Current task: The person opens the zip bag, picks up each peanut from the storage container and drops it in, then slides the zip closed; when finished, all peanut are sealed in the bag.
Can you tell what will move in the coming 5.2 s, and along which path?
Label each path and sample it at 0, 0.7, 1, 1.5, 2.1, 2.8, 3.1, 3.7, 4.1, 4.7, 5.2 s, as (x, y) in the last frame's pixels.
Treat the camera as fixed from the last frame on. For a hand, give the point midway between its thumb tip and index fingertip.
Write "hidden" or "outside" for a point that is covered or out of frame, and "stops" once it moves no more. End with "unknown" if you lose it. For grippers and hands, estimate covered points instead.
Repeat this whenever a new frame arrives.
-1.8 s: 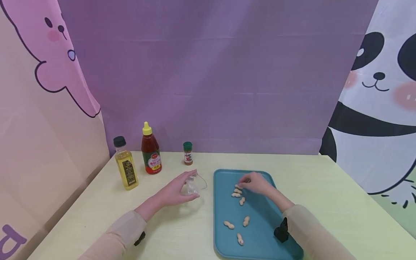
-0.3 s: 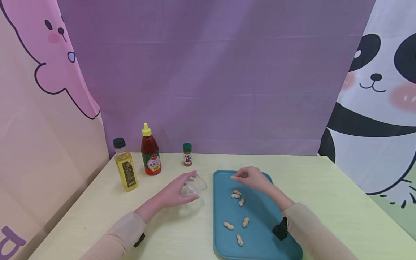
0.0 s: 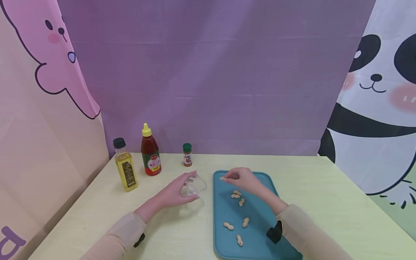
peanut in shell: (224, 179) (204, 183) (202, 188) hidden hidden hidden hidden hidden hidden hidden hidden
peanut in shell: (237, 193) (237, 193) (237, 193) (237, 193) (237, 193) (237, 193) (237, 192) (238, 191) (239, 192) (236, 184) (220, 182)
right hand: (231, 178) (213, 182) (212, 183) (213, 183) (231, 180) (243, 185) (243, 189) (245, 189) (246, 190) (243, 184) (226, 181)

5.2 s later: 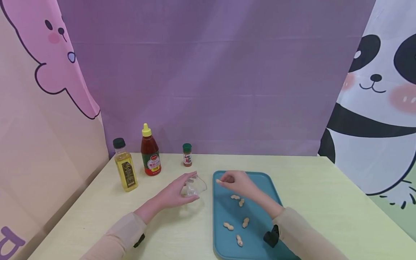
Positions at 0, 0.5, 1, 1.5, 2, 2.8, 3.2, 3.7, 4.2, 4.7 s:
peanut in shell: (220, 182) (204, 183) (203, 188) hidden hidden hidden hidden hidden hidden hidden
peanut in shell: (235, 197) (235, 197) (235, 197) (235, 197) (235, 197) (235, 197) (234, 197) (234, 196) (234, 193) (222, 184)
right hand: (226, 182) (213, 183) (211, 184) (215, 183) (229, 182) (242, 192) (241, 194) (241, 194) (241, 192) (229, 183)

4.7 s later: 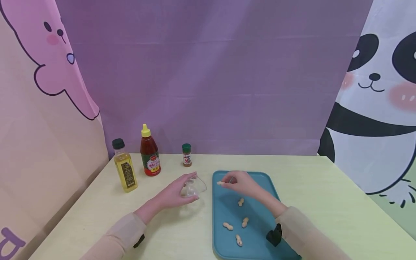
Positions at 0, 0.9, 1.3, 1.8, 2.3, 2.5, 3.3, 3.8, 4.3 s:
peanut in shell: (221, 183) (202, 183) hidden hidden hidden hidden hidden hidden hidden
peanut in shell: (240, 202) (240, 202) (240, 202) (240, 202) (240, 202) (240, 202) (241, 203) (238, 196) (223, 184)
right hand: (228, 182) (209, 182) (210, 181) (222, 181) (238, 186) (242, 189) (247, 200) (246, 194) (231, 184)

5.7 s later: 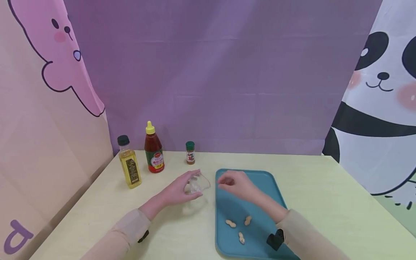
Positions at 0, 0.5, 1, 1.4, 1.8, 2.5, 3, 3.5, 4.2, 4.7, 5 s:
peanut in shell: (248, 220) (248, 220) (248, 220) (247, 221) (245, 221) (246, 208) (229, 192) (212, 182) (205, 183) hidden hidden
right hand: (225, 184) (243, 191) (251, 209) (254, 217) (252, 217) (253, 205) (237, 191) (220, 182) (214, 181) (220, 183) (230, 190)

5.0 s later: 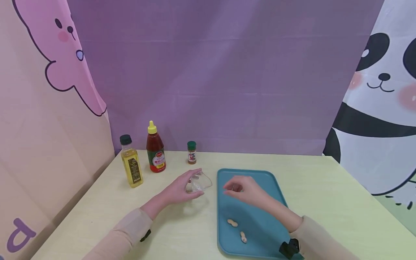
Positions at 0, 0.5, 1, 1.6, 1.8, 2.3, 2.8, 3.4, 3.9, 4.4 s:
peanut in shell: (243, 237) (243, 237) (242, 236) (243, 234) (243, 236) (244, 226) (231, 204) (211, 183) (204, 183) hidden
right hand: (231, 190) (243, 211) (247, 231) (250, 229) (251, 232) (250, 224) (238, 204) (220, 183) (214, 181) (217, 182)

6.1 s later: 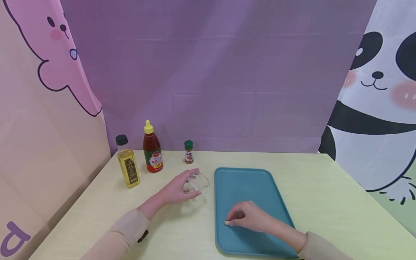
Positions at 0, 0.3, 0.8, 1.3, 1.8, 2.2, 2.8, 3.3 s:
peanut in shell: (228, 223) (229, 224) (228, 226) (230, 219) (222, 198) (215, 187) (204, 181) hidden
right hand: (234, 219) (237, 220) (237, 223) (238, 216) (231, 197) (223, 186) (214, 181) (215, 182)

